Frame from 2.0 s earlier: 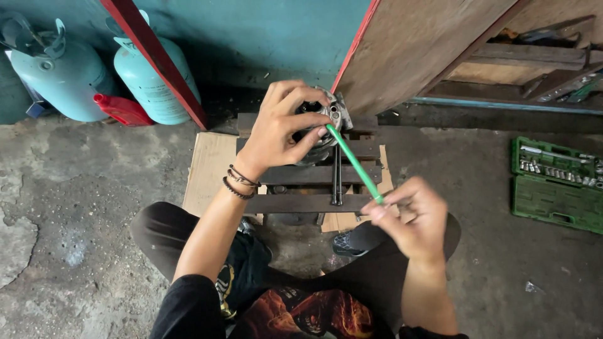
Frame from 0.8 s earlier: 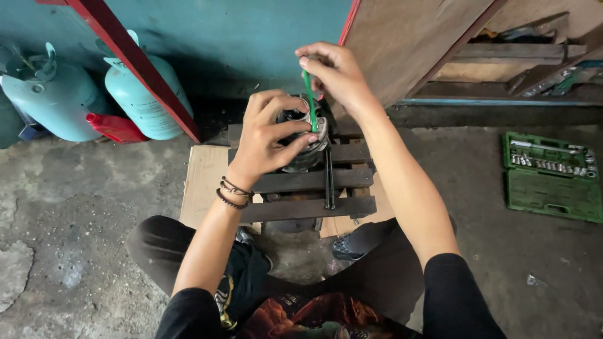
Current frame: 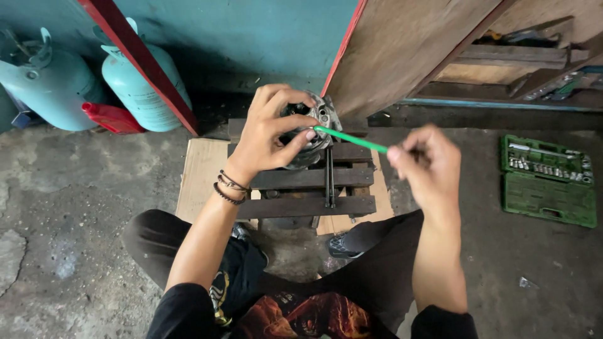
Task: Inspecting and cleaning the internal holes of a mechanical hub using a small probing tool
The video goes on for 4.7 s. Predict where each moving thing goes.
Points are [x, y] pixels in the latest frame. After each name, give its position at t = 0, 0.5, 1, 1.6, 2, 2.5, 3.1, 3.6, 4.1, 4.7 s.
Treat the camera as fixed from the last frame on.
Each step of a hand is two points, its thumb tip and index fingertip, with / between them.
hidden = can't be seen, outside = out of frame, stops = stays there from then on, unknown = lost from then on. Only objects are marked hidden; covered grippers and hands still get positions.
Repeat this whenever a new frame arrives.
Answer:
green hex key: [351, 139] [341, 166] [333, 174] [323, 95] [318, 93] [357, 123] [353, 145] [318, 99] [339, 94] [346, 153]
right hand: [391, 150]/[405, 149] [352, 208]/[365, 200] [337, 230]/[342, 210] [328, 57]/[326, 56] [313, 46]/[307, 45] [401, 106]/[406, 110] [385, 160]/[390, 158] [311, 67]/[309, 48] [352, 58]/[354, 37] [368, 182]/[383, 176]

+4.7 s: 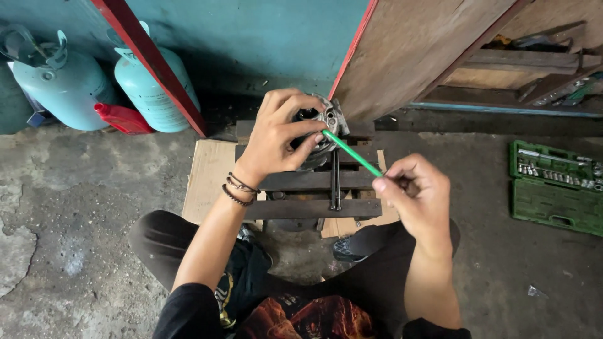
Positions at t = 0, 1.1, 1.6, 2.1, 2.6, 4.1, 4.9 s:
green hex key: [353, 154] [319, 92] [320, 114] [310, 87] [307, 84] stops
long black bolt: hidden hidden [318, 142] [324, 139] [337, 110] [343, 174] [337, 164]
long black bolt: [333, 180] [333, 180] [333, 180] [333, 180] [333, 180] [333, 180] [330, 166]
long black bolt: [337, 180] [337, 180] [337, 180] [337, 180] [337, 180] [337, 180] [335, 164]
left hand: [323, 134]/[325, 130] [321, 135]/[317, 127] [279, 124]/[289, 126] [269, 108]/[280, 114] [272, 101]/[279, 107] stops
right hand: [375, 183]/[390, 178] [311, 62]/[309, 39] [342, 108]/[350, 88] [318, 140]/[318, 132] [347, 80]/[338, 71] [341, 207]/[338, 202] [316, 199]/[312, 187]

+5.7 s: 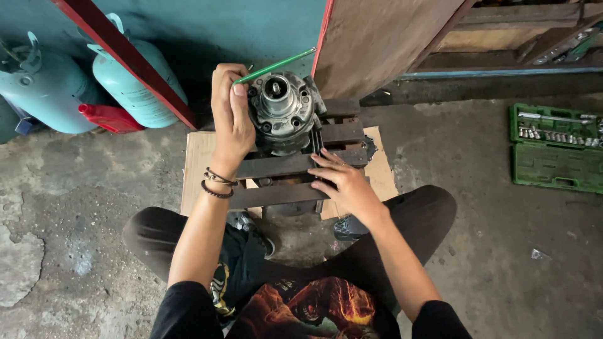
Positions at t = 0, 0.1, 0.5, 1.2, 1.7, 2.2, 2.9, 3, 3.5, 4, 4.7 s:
green hex key: [274, 67] [272, 65] [274, 65] [273, 65] [273, 65] [273, 66] [273, 65] [273, 67] [274, 68] [273, 70] [330, 177]
left hand: [235, 84]/[249, 95] [239, 81]/[249, 84] [241, 80]/[249, 86] [240, 80]/[249, 83] [240, 81]/[248, 85] [241, 81]/[249, 84] [240, 81]/[249, 85] [241, 82]/[250, 87] [238, 84]/[249, 96] [232, 88]/[247, 102] [303, 214]/[304, 203]
right hand: [313, 185]/[309, 173] [323, 185]/[312, 167] [322, 184]/[313, 167] [320, 178]/[313, 165] [321, 178]/[314, 166] [322, 177]/[317, 160] [323, 176]/[320, 159] [326, 181]/[323, 155] [329, 173]/[324, 162] [340, 162]/[342, 143] [325, 193]/[301, 190]

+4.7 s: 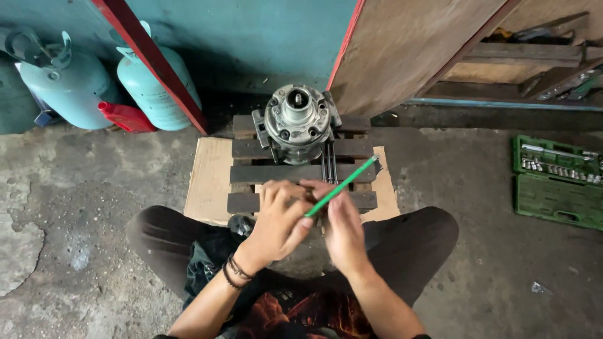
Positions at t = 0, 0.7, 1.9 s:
green hex key: [341, 187] [349, 128] [340, 96]
left hand: [313, 221]/[313, 211] [293, 148]/[267, 104] [317, 155]/[267, 143]
right hand: [335, 202]/[312, 197] [312, 148]/[332, 142] [311, 138]/[324, 120]

